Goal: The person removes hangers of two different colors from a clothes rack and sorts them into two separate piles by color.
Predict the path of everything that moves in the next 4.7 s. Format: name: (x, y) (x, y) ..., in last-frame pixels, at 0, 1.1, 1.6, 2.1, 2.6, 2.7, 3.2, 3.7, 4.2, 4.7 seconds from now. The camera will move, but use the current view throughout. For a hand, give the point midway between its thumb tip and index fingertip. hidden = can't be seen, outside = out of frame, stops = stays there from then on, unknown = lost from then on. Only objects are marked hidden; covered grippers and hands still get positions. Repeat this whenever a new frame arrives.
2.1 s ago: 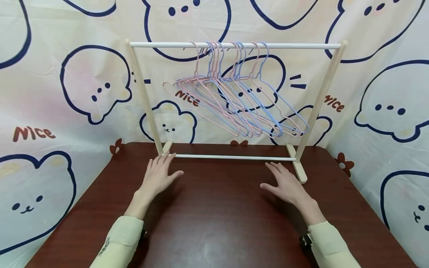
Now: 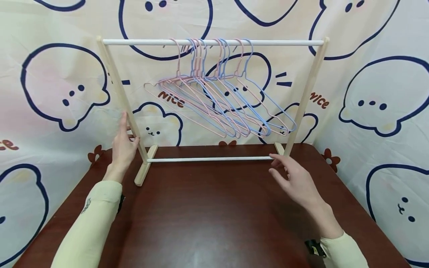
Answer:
blue wire hanger: (251, 97) (251, 97) (251, 97) (251, 97) (254, 97) (257, 95) (277, 94) (288, 112) (290, 128) (281, 150)
right hand: (266, 163) (283, 128) (279, 122) (274, 121) (280, 120) (283, 119) (301, 125) (314, 144) (320, 157) (314, 169)

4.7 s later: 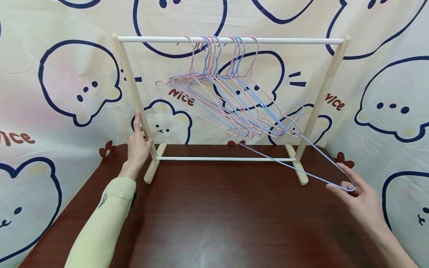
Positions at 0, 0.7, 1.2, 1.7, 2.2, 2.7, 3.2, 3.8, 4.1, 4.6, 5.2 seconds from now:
blue wire hanger: (295, 153) (275, 180) (271, 190) (266, 195) (266, 198) stops
right hand: (329, 173) (315, 193) (311, 204) (307, 212) (306, 217) (301, 196) (298, 158) (288, 131) (279, 126) (270, 127) (274, 128)

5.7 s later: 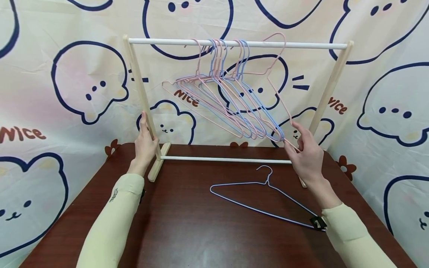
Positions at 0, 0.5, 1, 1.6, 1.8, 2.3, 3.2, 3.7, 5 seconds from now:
pink wire hanger: (265, 100) (269, 117) (267, 136) (243, 159) (234, 174) (214, 189) (199, 204) (194, 207) (192, 210)
right hand: (284, 131) (287, 147) (287, 162) (275, 184) (264, 194) (247, 206) (234, 221) (229, 225) (247, 183)

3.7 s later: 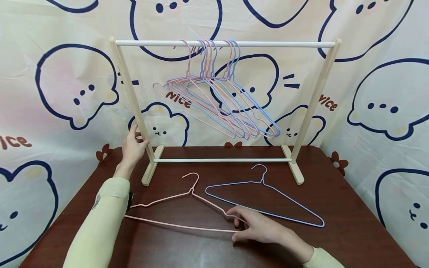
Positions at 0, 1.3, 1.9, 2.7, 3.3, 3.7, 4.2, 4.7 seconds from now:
right hand: (224, 226) (241, 183) (261, 150) (261, 128) (256, 125) (257, 127) (261, 127) (263, 128)

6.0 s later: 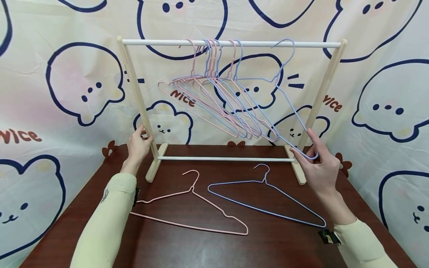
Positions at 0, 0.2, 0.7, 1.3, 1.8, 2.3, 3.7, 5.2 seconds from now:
blue wire hanger: (276, 109) (278, 118) (273, 138) (264, 165) (260, 181) (263, 193) (262, 196) (262, 196)
right hand: (296, 142) (300, 149) (298, 167) (296, 187) (295, 198) (299, 205) (293, 202) (277, 132)

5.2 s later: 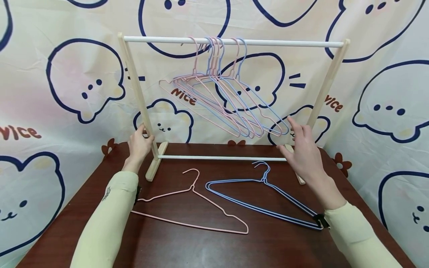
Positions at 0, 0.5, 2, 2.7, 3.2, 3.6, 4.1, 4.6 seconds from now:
blue wire hanger: (246, 97) (245, 98) (255, 97) (270, 111) (279, 128) (282, 143) (276, 156) (266, 172)
right hand: (279, 131) (269, 122) (277, 125) (291, 141) (299, 158) (305, 170) (305, 184) (298, 196)

